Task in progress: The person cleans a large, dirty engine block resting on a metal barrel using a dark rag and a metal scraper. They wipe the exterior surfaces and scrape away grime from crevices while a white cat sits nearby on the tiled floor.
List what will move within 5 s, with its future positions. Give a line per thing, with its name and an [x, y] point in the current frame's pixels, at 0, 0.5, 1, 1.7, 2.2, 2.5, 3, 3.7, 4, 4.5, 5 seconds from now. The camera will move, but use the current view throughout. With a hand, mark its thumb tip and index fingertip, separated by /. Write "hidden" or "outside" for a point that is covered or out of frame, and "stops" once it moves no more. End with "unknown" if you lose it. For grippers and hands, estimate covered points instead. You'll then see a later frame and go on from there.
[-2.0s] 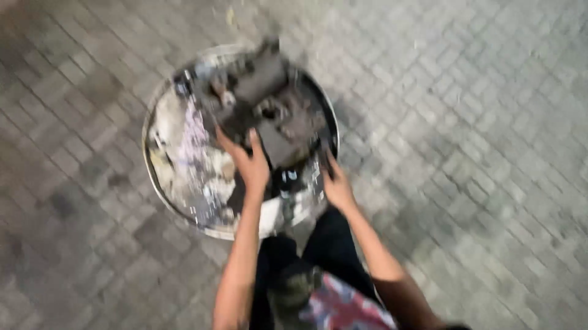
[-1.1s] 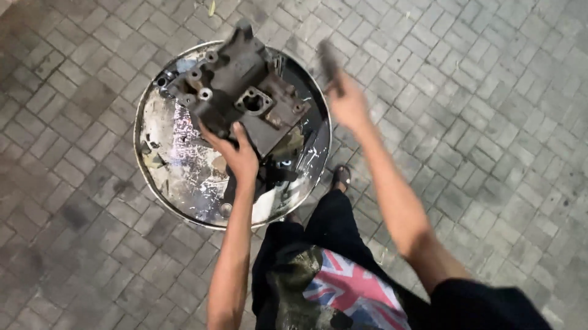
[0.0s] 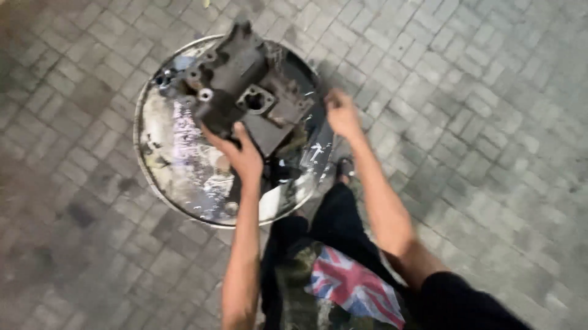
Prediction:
dark long-handled wire brush: [328, 87] [339, 69] [332, 98] [310, 100] [310, 101] [309, 116] [323, 82] [313, 97] [305, 106] [316, 91] [319, 95]
left hand: [238, 120]/[200, 122] [239, 127]/[204, 125] [234, 126]/[201, 124] [227, 129]/[203, 137] [228, 129]/[205, 133] [227, 130]/[204, 139] [228, 130]/[204, 139] [227, 132]/[205, 143] [228, 127]/[203, 138] [228, 128]/[203, 138] [229, 129]/[207, 140]
right hand: [330, 97]/[324, 93] [340, 76]/[342, 61] [350, 96]/[344, 91] [322, 97]/[329, 94] [325, 96]/[335, 86] [323, 113]/[322, 101] [337, 79]/[337, 73] [328, 92]/[321, 86] [321, 100]/[313, 93] [333, 83]/[339, 71] [332, 90]/[332, 80]

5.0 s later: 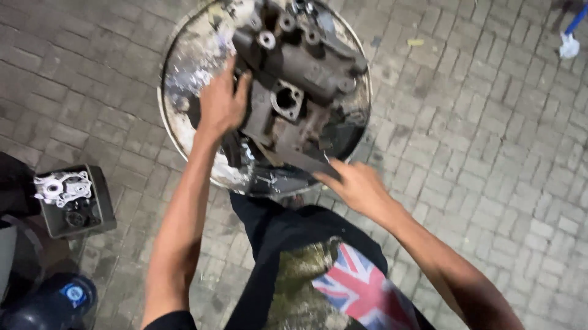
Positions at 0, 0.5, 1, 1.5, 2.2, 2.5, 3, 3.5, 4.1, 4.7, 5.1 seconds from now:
dark long-handled wire brush: [311, 164] [296, 153] [321, 168] [349, 175] [306, 173] [298, 167] [280, 183] [279, 152] [279, 183] [291, 143] [292, 187]
right hand: [318, 176]/[331, 174] [305, 167]/[316, 167] [328, 182]/[334, 185] [345, 191]/[360, 175] [300, 193]/[309, 161] [291, 188]/[301, 159] [270, 201]/[287, 178] [267, 168]/[278, 143] [268, 201]/[285, 177] [277, 167]/[297, 145] [279, 207]/[297, 184]

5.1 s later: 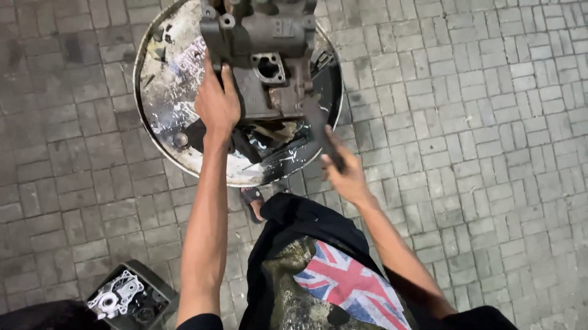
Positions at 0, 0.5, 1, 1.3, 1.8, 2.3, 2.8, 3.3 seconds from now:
dark long-handled wire brush: [323, 136] [303, 126] [298, 117] [304, 111] [304, 134] [330, 146] [312, 92] [325, 104]
right hand: [324, 159]/[326, 130] [313, 147]/[306, 124] [309, 137]/[301, 113] [307, 132]/[308, 107] [306, 154]/[310, 128] [336, 163]/[334, 135] [322, 107]/[314, 92] [336, 117]/[325, 90]

